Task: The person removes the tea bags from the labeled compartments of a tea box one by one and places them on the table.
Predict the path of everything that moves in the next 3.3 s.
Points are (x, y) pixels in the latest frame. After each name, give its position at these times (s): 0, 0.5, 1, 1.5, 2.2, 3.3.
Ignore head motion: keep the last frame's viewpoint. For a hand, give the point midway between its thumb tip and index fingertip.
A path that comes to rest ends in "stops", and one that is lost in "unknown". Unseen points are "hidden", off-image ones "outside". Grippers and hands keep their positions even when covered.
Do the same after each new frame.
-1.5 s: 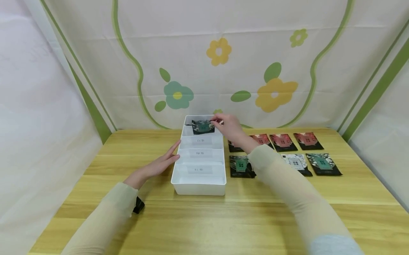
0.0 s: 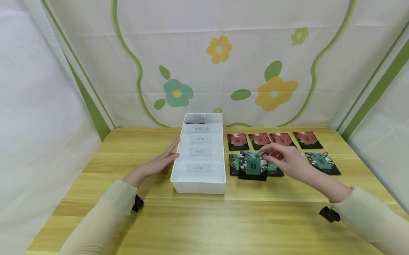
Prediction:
teal and black tea bag: (253, 166) (246, 190) (245, 194) stops
right hand: (263, 156) (254, 180) (249, 183) (251, 183) (242, 160) (207, 120)

